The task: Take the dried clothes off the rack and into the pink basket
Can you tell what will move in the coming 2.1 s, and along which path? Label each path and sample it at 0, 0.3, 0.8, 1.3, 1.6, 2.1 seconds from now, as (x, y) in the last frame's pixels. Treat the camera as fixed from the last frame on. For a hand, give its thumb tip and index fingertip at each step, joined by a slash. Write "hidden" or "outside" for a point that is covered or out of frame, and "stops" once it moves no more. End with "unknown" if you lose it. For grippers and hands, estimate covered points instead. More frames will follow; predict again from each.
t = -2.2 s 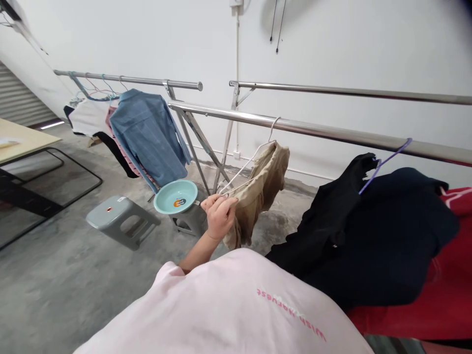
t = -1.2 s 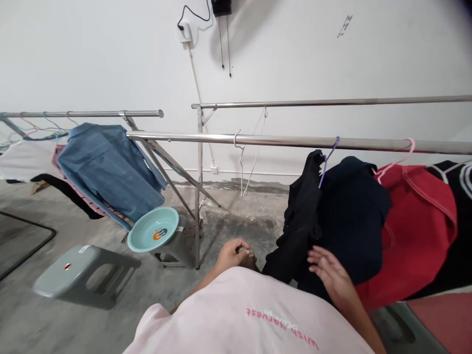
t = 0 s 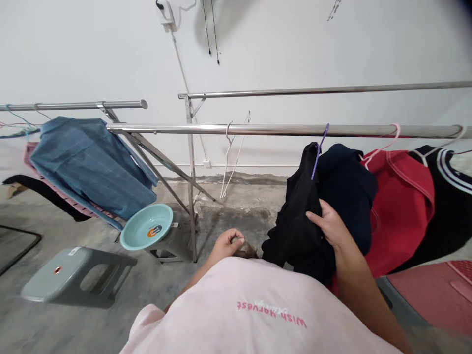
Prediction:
plain black garment: (297, 216) (314, 222) (307, 224) (286, 210) (287, 208) (269, 247)
left hand: (244, 240)/(242, 242) (244, 242)/(241, 244) (247, 242)/(244, 244) (250, 243)/(246, 246) (252, 245)/(248, 248) (277, 268)/(269, 255)
right hand: (303, 212)/(301, 201) (335, 237)/(340, 223) (368, 255)/(359, 254) (301, 248)/(299, 238) (294, 247)/(295, 231) (270, 270)/(266, 261)

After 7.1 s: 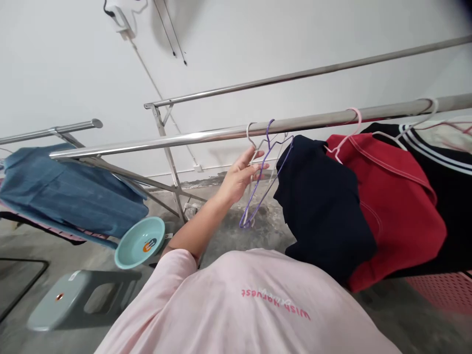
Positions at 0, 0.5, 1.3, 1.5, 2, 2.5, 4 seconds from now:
navy garment: (321, 211) (321, 211) (324, 210) (323, 211) (322, 214) (326, 217) (309, 250)
white hanger: (258, 172) (269, 174) stops
left hand: (258, 165)/(257, 144) (250, 181)/(250, 174) (241, 228)/(242, 229) (241, 229)/(242, 229) (248, 230)/(248, 231) (275, 239)/(277, 240) (281, 256)/(287, 242)

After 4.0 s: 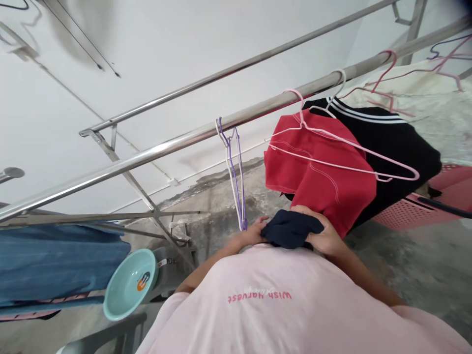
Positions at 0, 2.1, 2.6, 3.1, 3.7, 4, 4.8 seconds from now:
navy garment: (291, 228) hidden (447, 181) stops
red garment: (321, 172) (321, 172) (321, 172) (321, 172) (321, 172) (314, 175) (303, 176)
left hand: (272, 243)/(273, 228) (258, 211)/(264, 211) (259, 211)/(263, 211) (262, 218)/(264, 219) (259, 223)/(261, 224) (265, 222)/(265, 223) (332, 223)/(322, 205)

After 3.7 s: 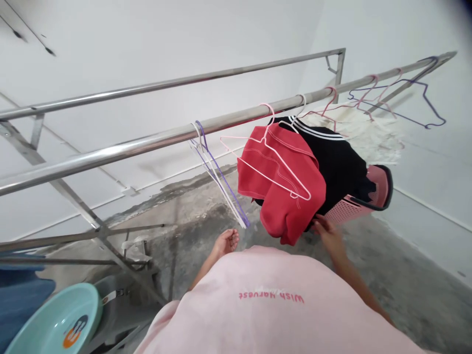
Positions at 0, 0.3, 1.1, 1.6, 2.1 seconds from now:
red garment: (282, 182) (282, 181) (273, 182) (273, 182) (279, 185)
left hand: (235, 231)/(237, 231) (241, 229)/(241, 230) (300, 223)/(291, 208) (288, 210)/(286, 201) (287, 214)/(289, 214)
right hand: (315, 221)/(316, 215) (317, 189)/(316, 179) (298, 203)/(285, 184) (297, 194)/(290, 191) (299, 183)/(287, 182)

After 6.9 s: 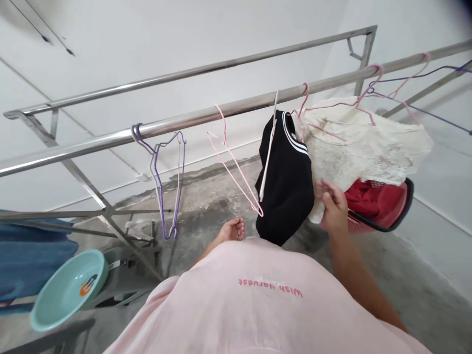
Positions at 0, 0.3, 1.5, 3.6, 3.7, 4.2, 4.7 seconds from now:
black top with white-striped collar: (286, 179) (279, 176) (294, 187) hidden hidden (439, 168) (367, 200)
left hand: (241, 220)/(242, 220) (236, 221)/(237, 221) (239, 222)/(240, 223) (286, 215)/(290, 219) (265, 212)/(269, 213) (249, 217)/(251, 218) unknown
right hand: (322, 191)/(322, 180) (302, 160)/(304, 140) (326, 187)/(328, 187) unknown

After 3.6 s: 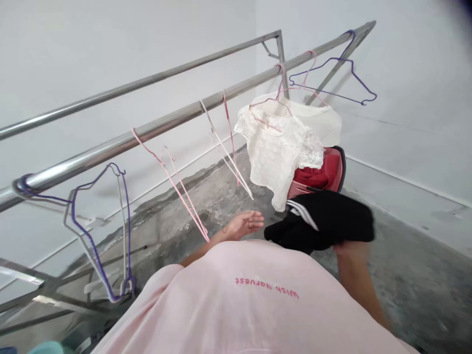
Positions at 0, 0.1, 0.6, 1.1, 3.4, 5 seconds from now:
black top with white-striped collar: hidden hidden (347, 139) (311, 178) stops
white lace top: (279, 149) (279, 149) (279, 149) (279, 149) (279, 206) (279, 253)
mauve-pink hanger: (277, 100) (277, 100) (277, 100) (277, 100) (288, 165) (268, 234)
left hand: (255, 214)/(260, 216) (238, 216)/(241, 217) (224, 227)/(226, 227) unknown

